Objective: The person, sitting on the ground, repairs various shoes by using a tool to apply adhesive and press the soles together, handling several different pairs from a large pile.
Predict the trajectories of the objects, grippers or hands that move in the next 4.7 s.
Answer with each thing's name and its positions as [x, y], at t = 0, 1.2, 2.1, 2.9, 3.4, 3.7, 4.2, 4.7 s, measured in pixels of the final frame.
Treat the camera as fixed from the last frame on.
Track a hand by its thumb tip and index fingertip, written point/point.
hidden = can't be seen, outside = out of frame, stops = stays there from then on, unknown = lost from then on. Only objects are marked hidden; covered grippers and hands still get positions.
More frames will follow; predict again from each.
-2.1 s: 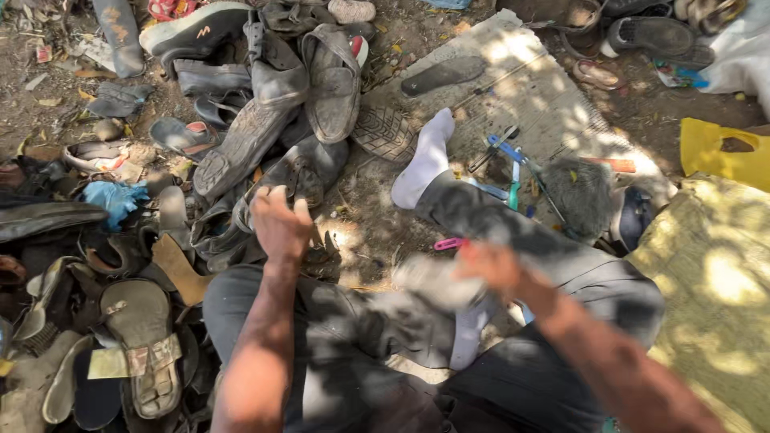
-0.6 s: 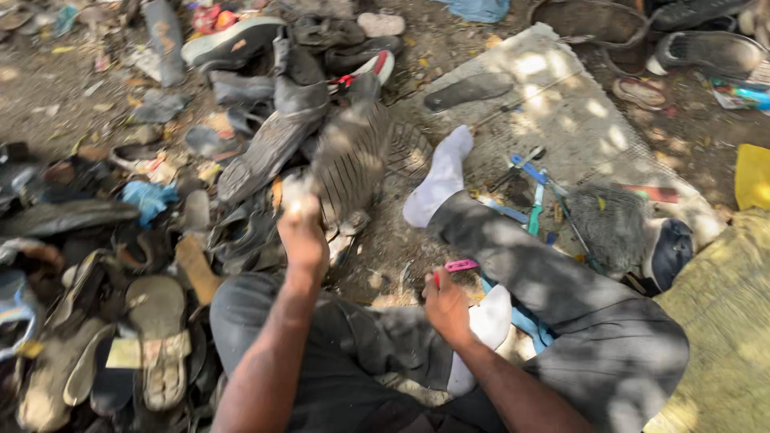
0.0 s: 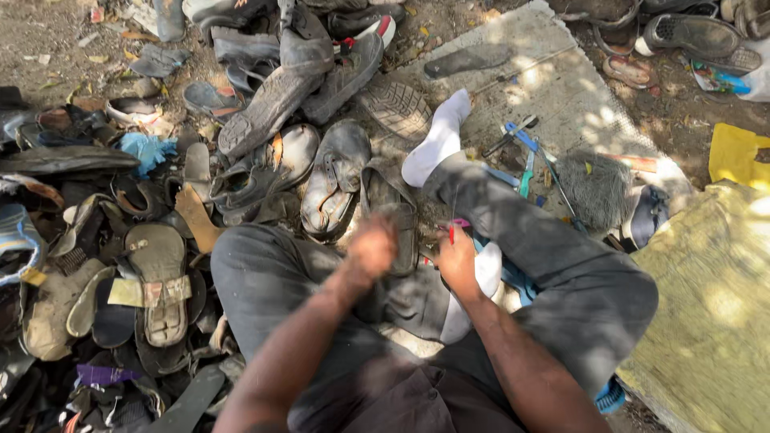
grey-brown worn loafer: [389, 210] [395, 207] [404, 201] [404, 199] [402, 201] [402, 198] [403, 207] [416, 207]
red-handled knife: [451, 231] [451, 245] [423, 233] [411, 204] [404, 211] [398, 231] [401, 266] [452, 252]
left hand: [407, 239]/[397, 238] [404, 236]/[400, 224] [402, 219]/[402, 211] [399, 203]/[396, 200] [390, 202]/[387, 199] [381, 200]/[381, 202] [388, 206]/[389, 203] [407, 235]/[410, 233]
right hand: [442, 236]/[438, 226] [447, 252]/[450, 249] [424, 242]/[429, 242] [412, 220]/[418, 222] [401, 226]/[402, 234] [395, 237]/[398, 243] [405, 278]/[409, 279] [452, 273]/[445, 279]

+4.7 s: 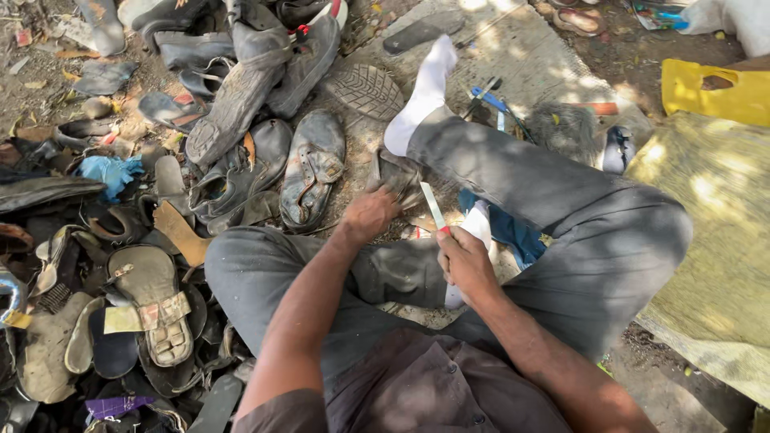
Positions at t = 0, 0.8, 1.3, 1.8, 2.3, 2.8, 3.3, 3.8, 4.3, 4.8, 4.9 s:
grey-brown worn loafer: [395, 180] [404, 170] [400, 173] [407, 170] [412, 171] [409, 175] [415, 178] [414, 183] stops
red-handled knife: [438, 216] [410, 196] [411, 205] [418, 210] [427, 219] [429, 235] [430, 226] [423, 229] [423, 217] [425, 223] [431, 248]
left hand: [390, 210]/[393, 208] [409, 188]/[398, 193] [407, 183]/[391, 197] [410, 186]/[404, 189] [421, 183]/[409, 198] [418, 182]/[407, 187] [420, 189]/[419, 200] [419, 192]/[418, 198] [420, 194]/[418, 204] [414, 190]/[415, 200] [413, 194]/[416, 196]
right hand: [442, 236]/[436, 244] [409, 205]/[412, 207] [411, 213]/[415, 219] [416, 222]/[415, 230] [424, 235]/[427, 232] [427, 246]/[431, 240] [440, 220]/[435, 229] [429, 226]/[424, 229] [426, 234]/[428, 233] [424, 249]/[430, 248] [427, 261]/[434, 261]

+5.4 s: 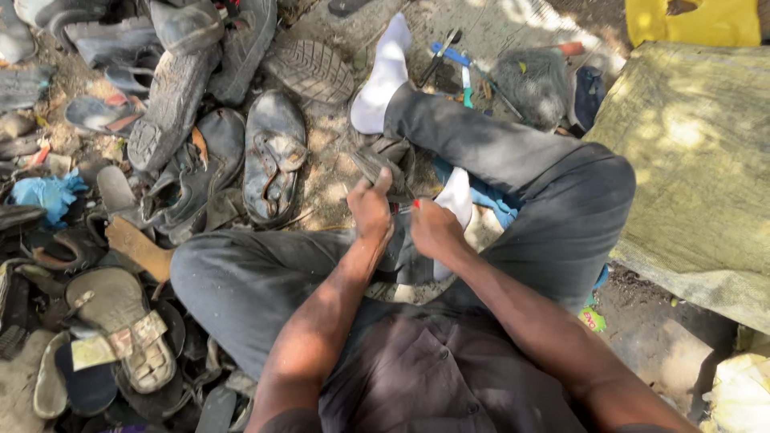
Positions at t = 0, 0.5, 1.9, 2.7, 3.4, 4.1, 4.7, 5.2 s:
grey-brown worn loafer: [385, 166] [383, 167] [377, 167] [381, 167] [387, 167] [316, 166] [314, 158] [310, 173]
red-handled knife: [410, 206] [411, 199] [400, 192] [405, 187] [416, 221] [395, 174] [388, 173] [381, 171]
left hand: [383, 171]/[390, 175] [378, 171]/[385, 172] [359, 177]/[369, 173] [365, 168]/[373, 174] [386, 201]/[395, 189] [378, 167]/[372, 163] [368, 157]/[357, 164] [358, 147]/[358, 151]
right hand: [413, 212]/[420, 216] [411, 218]/[415, 214] [406, 214]/[413, 212] [410, 219]/[414, 210] [415, 225]/[422, 227] [398, 184]/[401, 183] [392, 192]/[397, 187] [382, 180]/[387, 180]

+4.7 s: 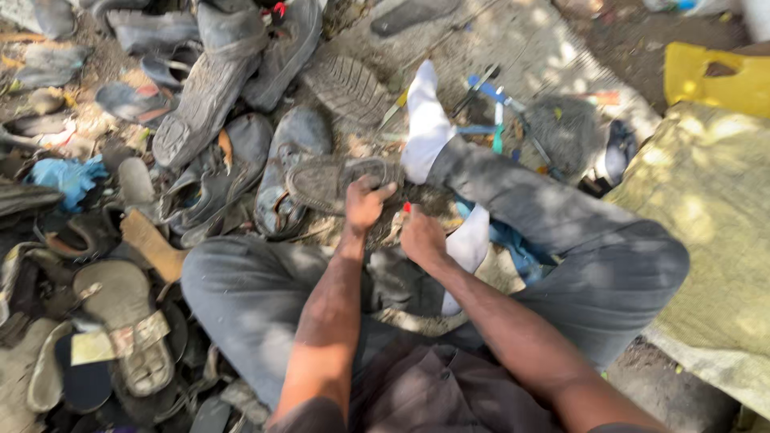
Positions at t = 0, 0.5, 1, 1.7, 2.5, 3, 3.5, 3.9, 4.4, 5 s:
grey-brown worn loafer: [337, 183] [330, 197] [326, 204] [322, 196] [367, 197] [388, 166] [387, 159] [380, 164] [365, 152] [351, 170]
red-handled knife: [407, 206] [399, 202] [388, 193] [388, 227] [409, 230] [409, 215] [397, 204] [387, 223] [381, 225] [361, 265]
left hand: [390, 188]/[377, 194] [381, 178]/[380, 180] [366, 178]/[369, 176] [337, 162]/[348, 163] [394, 215]/[389, 206] [377, 197]/[368, 199] [376, 198]/[371, 197] [372, 193]/[364, 198] [367, 189]/[359, 194] [349, 180]/[345, 185]
right hand: [407, 225]/[413, 221] [399, 211]/[404, 211] [393, 212]/[388, 219] [392, 249]/[396, 237] [406, 232]/[405, 238] [408, 226]/[408, 238] [396, 212]/[392, 220] [387, 223]/[389, 231] [386, 235]/[382, 241] [366, 279]/[363, 289]

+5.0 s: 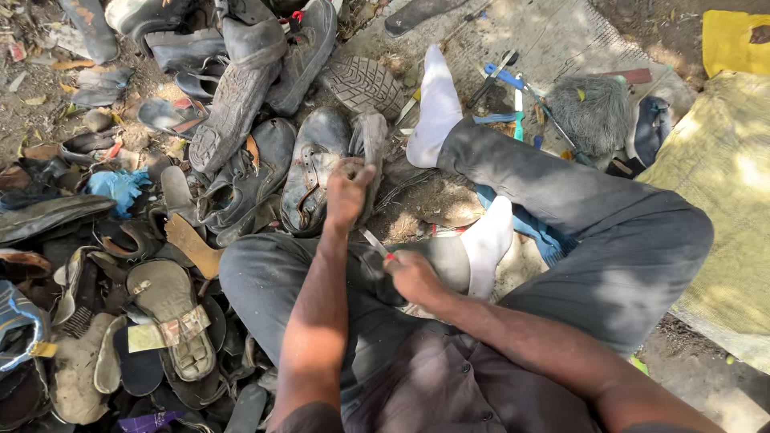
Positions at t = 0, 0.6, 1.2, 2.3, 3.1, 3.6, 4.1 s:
grey-brown worn loafer: [368, 156] [379, 172] [371, 157] stops
red-handled knife: [383, 250] [439, 228] [419, 203] [425, 211] [435, 222] [453, 224] [436, 221]
left hand: [367, 167]/[364, 172] [399, 208]/[381, 211] [402, 179]/[394, 201] [406, 185]/[403, 202] [399, 186]/[396, 192] [393, 182]/[386, 192] [388, 182]/[385, 191]
right hand: [388, 263]/[386, 273] [449, 250]/[440, 256] [419, 201]/[424, 208] [427, 226]/[431, 227] [434, 230]/[441, 232] [451, 239]/[455, 241] [436, 231]/[442, 235]

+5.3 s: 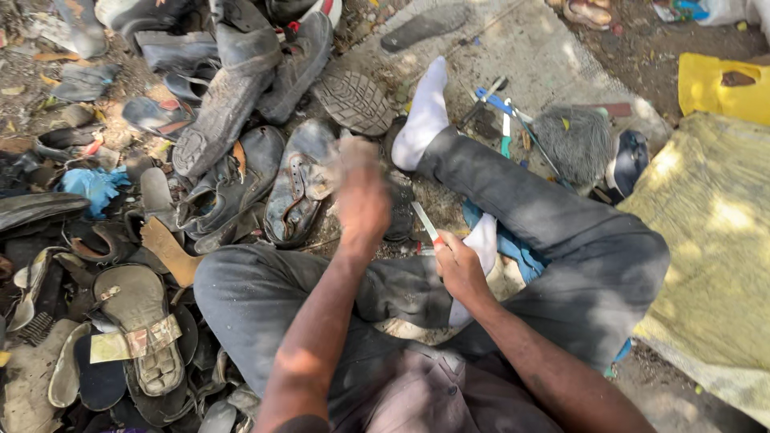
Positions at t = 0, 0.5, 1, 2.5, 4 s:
grey-brown worn loafer: [343, 168] [345, 193] [362, 206] [326, 232] [97, 241]
red-handled knife: [430, 229] [416, 202] hidden hidden [421, 241]
left hand: [365, 175]/[358, 148] [374, 178]/[370, 179] [378, 179]/[370, 183] [356, 206]/[351, 218] [393, 213]/[395, 212]
right hand: [438, 247]/[429, 239] [422, 210]/[419, 196] [394, 188]/[387, 169] [430, 257]/[410, 227] [414, 246]/[416, 240]

